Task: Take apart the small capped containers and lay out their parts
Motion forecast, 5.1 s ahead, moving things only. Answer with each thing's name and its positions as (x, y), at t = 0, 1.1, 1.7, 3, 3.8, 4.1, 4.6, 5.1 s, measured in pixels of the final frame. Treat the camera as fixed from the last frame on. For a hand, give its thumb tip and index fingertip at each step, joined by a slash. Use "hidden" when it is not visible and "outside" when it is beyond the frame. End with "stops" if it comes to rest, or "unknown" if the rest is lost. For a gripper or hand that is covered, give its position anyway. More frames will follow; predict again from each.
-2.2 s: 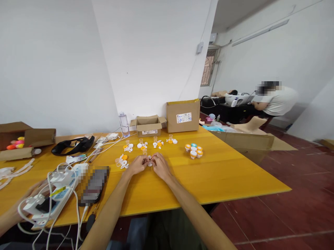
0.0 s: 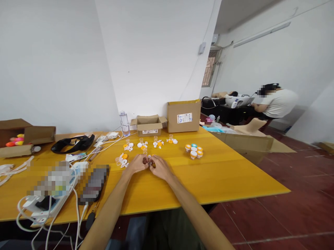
left hand: (146, 165)/(147, 165) (146, 165)/(147, 166) (146, 162)/(145, 163) (148, 166)/(148, 164) (147, 166)/(148, 163) (147, 166)/(147, 163) (147, 165)/(147, 163) (150, 162)/(150, 159)
right hand: (151, 166)/(148, 165) (150, 165)/(148, 165) (148, 167)/(148, 166) (150, 162)/(149, 163) (153, 159)/(151, 161) (150, 161)/(147, 163) (148, 162)/(146, 165) (150, 158)/(149, 158)

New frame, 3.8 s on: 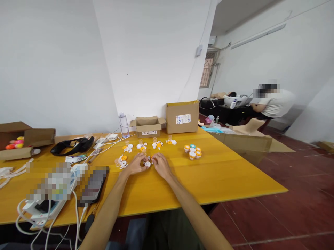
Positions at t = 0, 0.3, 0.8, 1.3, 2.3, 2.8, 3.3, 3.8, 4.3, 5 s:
left hand: (146, 167)/(148, 164) (146, 167)/(147, 165) (147, 166)/(146, 165) (149, 163)/(150, 160) (147, 158)/(146, 162) (150, 157)/(148, 163) (147, 157)/(147, 162) (146, 161)/(147, 165) (144, 156)/(146, 158) (145, 154)/(146, 152)
right hand: (153, 160)/(150, 163) (149, 162)/(146, 164) (148, 164)/(145, 166) (149, 159)/(148, 159) (148, 163)/(145, 163) (148, 161)/(147, 161) (151, 163)/(148, 162) (152, 162)/(147, 162) (154, 158)/(150, 158) (144, 169)/(146, 154)

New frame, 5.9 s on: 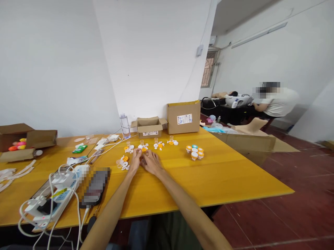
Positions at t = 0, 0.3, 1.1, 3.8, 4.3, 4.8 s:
left hand: (140, 151)/(141, 151) (141, 152)/(142, 152) (149, 164)/(150, 165) (158, 159)/(158, 165) stops
right hand: (141, 162)/(140, 158) (143, 161)/(142, 158) (173, 153)/(173, 153) (180, 140)/(180, 139) (178, 138)/(179, 139) (182, 137)/(181, 136)

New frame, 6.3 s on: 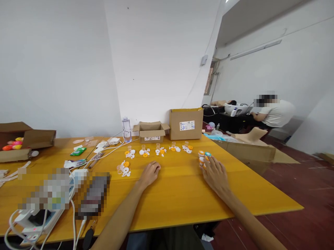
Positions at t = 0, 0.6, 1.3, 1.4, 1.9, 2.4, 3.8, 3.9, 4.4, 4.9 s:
orange cap with white top: hidden (178, 167) (157, 165) (157, 165) (157, 165) (157, 166) (154, 162) stops
small clear plastic cup: hidden hidden (157, 169) (158, 169) (161, 167) (161, 167) (164, 162) (167, 160) (164, 160) (162, 161)
left hand: (158, 168)/(161, 171) (160, 167)/(161, 167) (160, 168)/(159, 166) (161, 168)/(160, 166) (160, 167)/(159, 166) (160, 170)/(159, 166) (158, 166)/(156, 163) stops
right hand: (202, 165)/(200, 158) (178, 171)/(177, 170) (160, 171)/(157, 167) (160, 171)/(157, 168) (157, 170)/(157, 168) (160, 168)/(159, 165) (164, 162)/(163, 158) (166, 161)/(164, 157) (164, 162)/(160, 156) (160, 161)/(159, 155)

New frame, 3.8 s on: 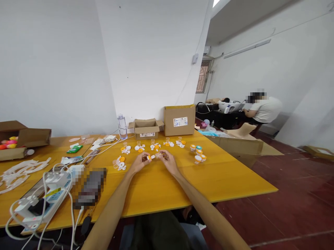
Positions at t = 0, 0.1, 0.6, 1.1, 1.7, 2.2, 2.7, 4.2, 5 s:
white plastic disc insert: (153, 157) (151, 156) (150, 157) (151, 158) (153, 159) (153, 158) (154, 156) (152, 157) (157, 151)
left hand: (152, 161)/(150, 158) (151, 161)/(149, 157) (150, 163)/(149, 158) (150, 163)/(150, 158) (154, 165)/(153, 159) (155, 164)/(154, 160) (147, 162)/(147, 158) (153, 159)/(153, 157) (153, 162)/(155, 164)
right hand: (158, 156)/(157, 153) (160, 155)/(158, 152) (158, 157)/(155, 152) (155, 156)/(154, 150) (149, 160)/(149, 160) (150, 161)/(150, 160) (151, 157)/(150, 154) (152, 154)/(154, 163) (157, 150)/(156, 157)

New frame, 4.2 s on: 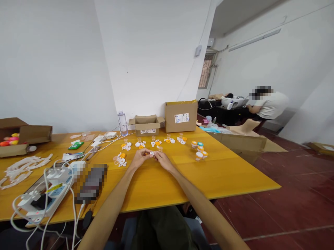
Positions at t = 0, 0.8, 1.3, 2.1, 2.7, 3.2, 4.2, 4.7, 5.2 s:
white plastic disc insert: (152, 153) (157, 148) (155, 150) (152, 153) (153, 153) (154, 150) (158, 154) (157, 154) hidden
left hand: (154, 155)/(153, 154) (154, 159)/(156, 161) (152, 153)/(152, 151) (153, 154)/(152, 153) (154, 154)/(153, 154) (152, 154)/(153, 153) (150, 159)/(152, 153) (150, 159)/(153, 154) (144, 159)/(147, 154)
right hand: (152, 151)/(154, 159) (157, 147)/(156, 154) (154, 150)/(153, 151) (152, 151)/(152, 157) (153, 152)/(155, 158) (155, 149)/(156, 158) (158, 151)/(157, 155) (157, 153)/(155, 155) (152, 158)/(149, 158)

